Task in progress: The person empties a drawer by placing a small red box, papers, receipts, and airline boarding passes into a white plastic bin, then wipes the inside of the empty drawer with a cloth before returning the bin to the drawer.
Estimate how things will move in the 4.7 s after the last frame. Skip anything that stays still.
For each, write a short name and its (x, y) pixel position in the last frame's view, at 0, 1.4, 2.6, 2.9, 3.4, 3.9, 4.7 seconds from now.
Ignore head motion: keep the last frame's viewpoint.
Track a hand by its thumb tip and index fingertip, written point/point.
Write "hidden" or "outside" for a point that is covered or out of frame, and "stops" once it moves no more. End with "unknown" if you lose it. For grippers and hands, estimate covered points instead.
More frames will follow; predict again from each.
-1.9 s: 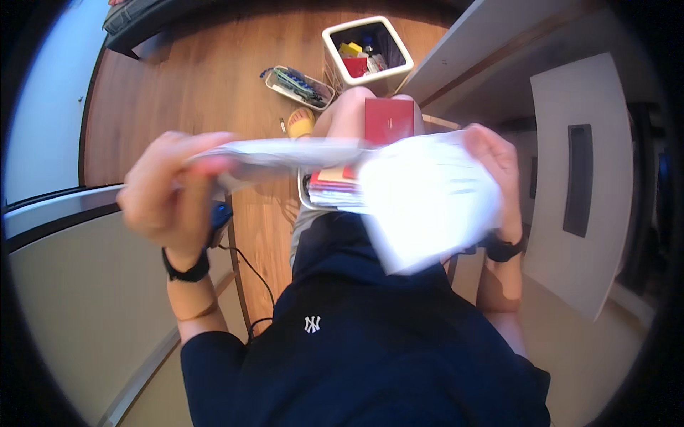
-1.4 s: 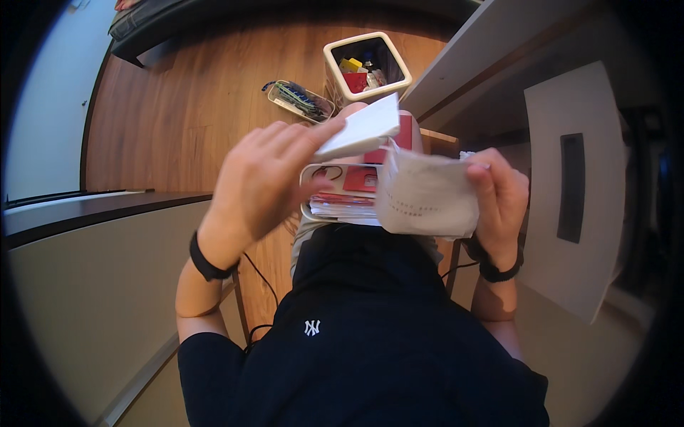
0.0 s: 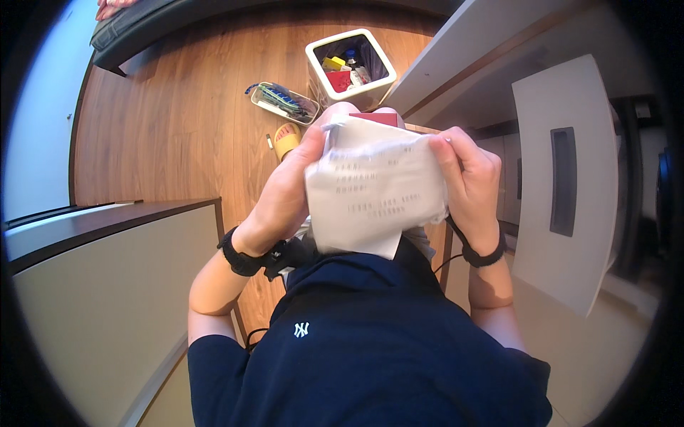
white printed paper: (374, 187) (397, 190) (401, 269) (401, 258) (321, 145) (353, 86) (347, 75)
white cloth: hidden (452, 183) (400, 210) (407, 217) (418, 230) (439, 187) (465, 205)
left hand: (327, 126)/(357, 120) (385, 192)/(392, 177) (390, 255)/(377, 240) (371, 251)/(384, 242) (286, 101)/(283, 104) (342, 73)/(338, 59) (332, 151)/(339, 143)
right hand: (432, 136)/(438, 148) (402, 170)/(402, 149) (395, 256)/(401, 250) (422, 214)/(414, 232) (465, 200)/(460, 209) (463, 143)/(462, 144) (476, 200)/(481, 184)

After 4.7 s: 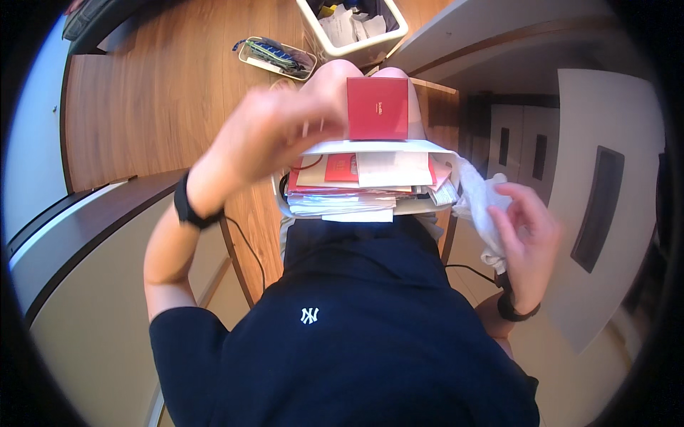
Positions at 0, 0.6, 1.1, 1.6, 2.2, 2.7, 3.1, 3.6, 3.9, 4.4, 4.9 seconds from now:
white cloth: (481, 208) (438, 208) (425, 225) (464, 179) (434, 220) (417, 249) (428, 246) (423, 243) (436, 224) (436, 233) (444, 232)
beige folding voucher holder: hidden hidden (356, 174) (344, 182) (355, 185) (381, 165) (352, 155) (334, 146) (331, 186) (391, 147) (395, 138)
stack of red envelopes: (344, 171) (363, 182) (355, 159) (326, 178) stops
left hand: (323, 135)/(331, 125) (325, 197)/(331, 188) (309, 163)/(311, 160) (295, 165)/(305, 158) (282, 173)/(290, 166) (379, 242)/(327, 136) (242, 191)/(322, 154) (223, 165)/(253, 133) (298, 157)/(294, 134) (352, 174)/(265, 106) (294, 182)/(293, 121)
right hand: (495, 204)/(504, 186) (428, 169)/(430, 161) (414, 197)/(421, 191) (404, 184)/(404, 179) (432, 179)/(438, 153) (399, 205)/(404, 180) (432, 182)/(419, 170) (414, 191)/(410, 180) (427, 200)/(450, 110) (476, 169)/(458, 151) (499, 177)/(478, 159)

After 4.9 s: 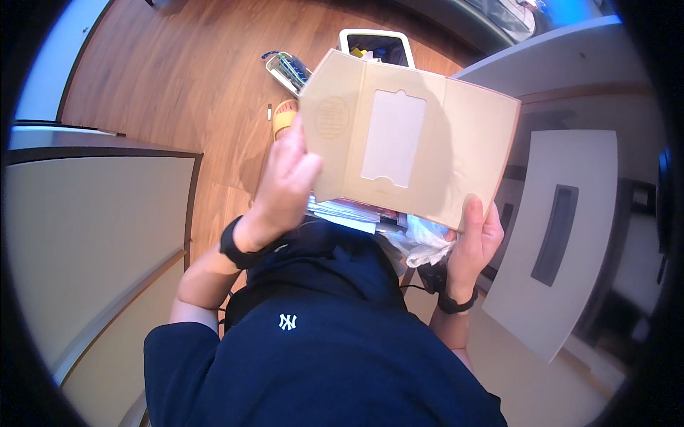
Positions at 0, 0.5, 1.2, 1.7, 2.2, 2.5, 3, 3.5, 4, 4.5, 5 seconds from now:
white cloth: (423, 241) (403, 227) (422, 231) (431, 237) (420, 236) (397, 241) (395, 235) (394, 232) (395, 231) (393, 237) (397, 229)
beige folding voucher holder: (411, 139) (400, 138) (344, 19) (378, 45) (372, 67) stops
small orange envelope: hidden hidden hidden hidden hidden hidden (335, 186) (328, 191) (317, 142) (342, 78) (347, 76)
stack of red envelopes: (328, 176) (328, 176) (328, 176) (328, 176) (328, 176) (341, 180) (358, 174) (353, 172) (362, 172) (338, 178) (346, 172)
left hand: (315, 157)/(330, 111) (389, 211)/(400, 134) (344, 52)/(343, 23) (374, 76)/(367, 51) (347, 137)/(351, 131) (304, 204)/(315, 198) (315, 187)/(328, 163) (306, 198)/(316, 191) (286, 144)/(287, 116) (335, 73)/(331, 70) (366, 98)/(375, 94)
right hand: (476, 196)/(461, 185) (414, 199)/(436, 159) (441, 219)/(446, 198) (456, 217)/(458, 201) (431, 224)/(433, 207) (403, 216)/(396, 208) (399, 207)/(402, 191) (400, 191)/(409, 188) (399, 191)/(408, 189) (397, 202)/(406, 198) (400, 191)/(410, 191)

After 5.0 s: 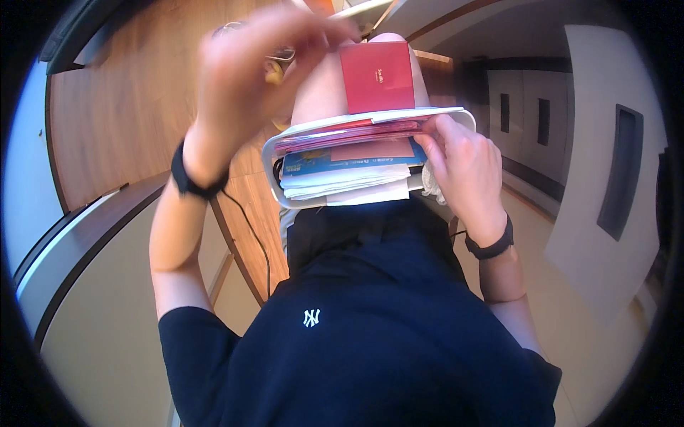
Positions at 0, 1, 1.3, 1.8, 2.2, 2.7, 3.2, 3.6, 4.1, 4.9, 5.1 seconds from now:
white cloth: (432, 184) (440, 239) (440, 243) (445, 228) (457, 244) (454, 221) (445, 205) (442, 221) (445, 210) (449, 206) (450, 206)
small orange envelope: (302, 16) (313, 7) stops
pink receipt: (370, 151) (395, 162) (420, 174) (393, 193) (363, 167) (349, 211) (422, 140) (363, 141) (393, 119) (402, 103) (396, 114)
stack of red envelopes: (347, 135) (341, 151) (339, 158) (339, 158) (339, 158) (339, 158) (339, 158) hidden hidden hidden hidden
left hand: (324, 46)/(334, 33) (367, 190)/(335, 135) (411, 224)/(395, 178) (351, 193)/(350, 181) (286, 137)/(288, 135) (352, 159)/(336, 139) (397, 211)/(298, 109) (291, 111)/(312, 116) (301, 178)/(328, 147) unknown
right hand: (421, 135)/(433, 130) (433, 189)/(423, 175) (411, 199)/(411, 165) (410, 188)/(440, 138) (449, 180)/(456, 174) (412, 196)/(431, 131) (448, 105)/(442, 124) (450, 133)/(434, 155) (483, 116)/(456, 142) (481, 126)/(464, 161) (478, 132)/(462, 162)

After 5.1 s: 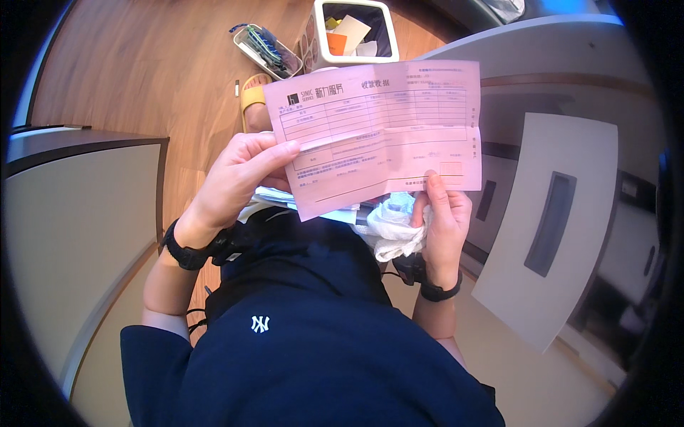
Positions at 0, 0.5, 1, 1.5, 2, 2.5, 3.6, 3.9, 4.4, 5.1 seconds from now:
white cloth: (398, 226) (393, 227) (391, 229) (392, 229) (391, 229) (386, 241) (405, 224) (399, 222) (399, 240) (374, 218)
pink receipt: (379, 137) (378, 137) (376, 139) (378, 139) (378, 141) (408, 136) (403, 174) (366, 234) (391, 217) (349, 182)
stack of red envelopes: hidden hidden hidden hidden hidden hidden (304, 167) (317, 172) (330, 178) (294, 171)
folded white slip: hidden hidden hidden hidden hidden hidden (351, 168) (351, 168) (361, 165) (330, 159)
left hand: (294, 141)/(313, 148) (292, 142)/(312, 149) (294, 142)/(314, 144) (298, 144)/(317, 143) (300, 147)/(321, 141) (370, 180)/(380, 137) (264, 175)/(274, 162) (280, 177)/(304, 159) (301, 182)/(334, 170) (278, 168)/(278, 145)
right hand: (435, 170)/(416, 192) (430, 173)/(411, 199) (428, 173)/(408, 195) (426, 176)/(406, 191) (426, 175)/(406, 196) (413, 184)/(394, 191) (434, 203)/(441, 183) (401, 230)/(394, 221) (419, 224)/(419, 218) (386, 187)/(385, 180)

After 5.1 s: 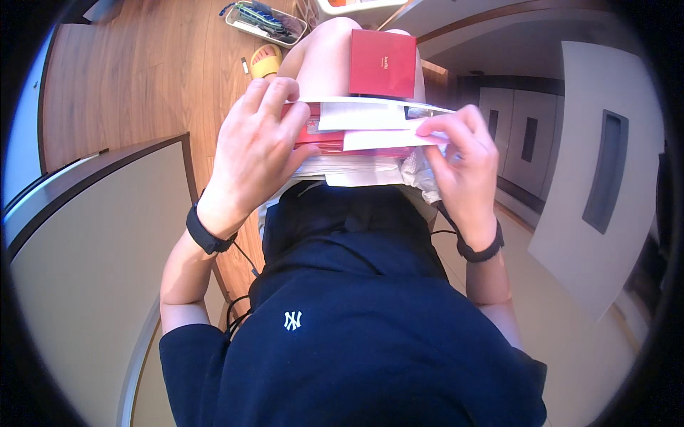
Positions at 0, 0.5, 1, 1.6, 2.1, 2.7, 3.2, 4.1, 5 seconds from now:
white cloth: (424, 175) (430, 171) (460, 155) (447, 169) (449, 156) (441, 156) (449, 150) (485, 175) (486, 180)
blue and white boarding passes: hidden hidden (357, 134) (376, 120) (376, 116) (369, 111) (377, 87) (385, 117) (393, 103)
stack of red envelopes: (326, 137) (362, 131) (368, 116) (366, 107) hidden hidden hidden hidden hidden
left hand: (308, 137)/(301, 112) (319, 115)/(313, 109) (314, 120)/(328, 115) (319, 118)/(319, 108) (327, 101)/(314, 95) (310, 104)/(312, 84) (306, 110)/(301, 77) (300, 107)/(294, 58) (290, 86)/(283, 64)
right hand: (432, 137)/(431, 130) (432, 160)/(435, 154) (413, 163)/(406, 128) (445, 167)/(435, 135) (447, 126)/(453, 92) (438, 109)/(450, 114) (452, 98)/(459, 110) (468, 146)/(516, 67) (496, 107)/(486, 100)

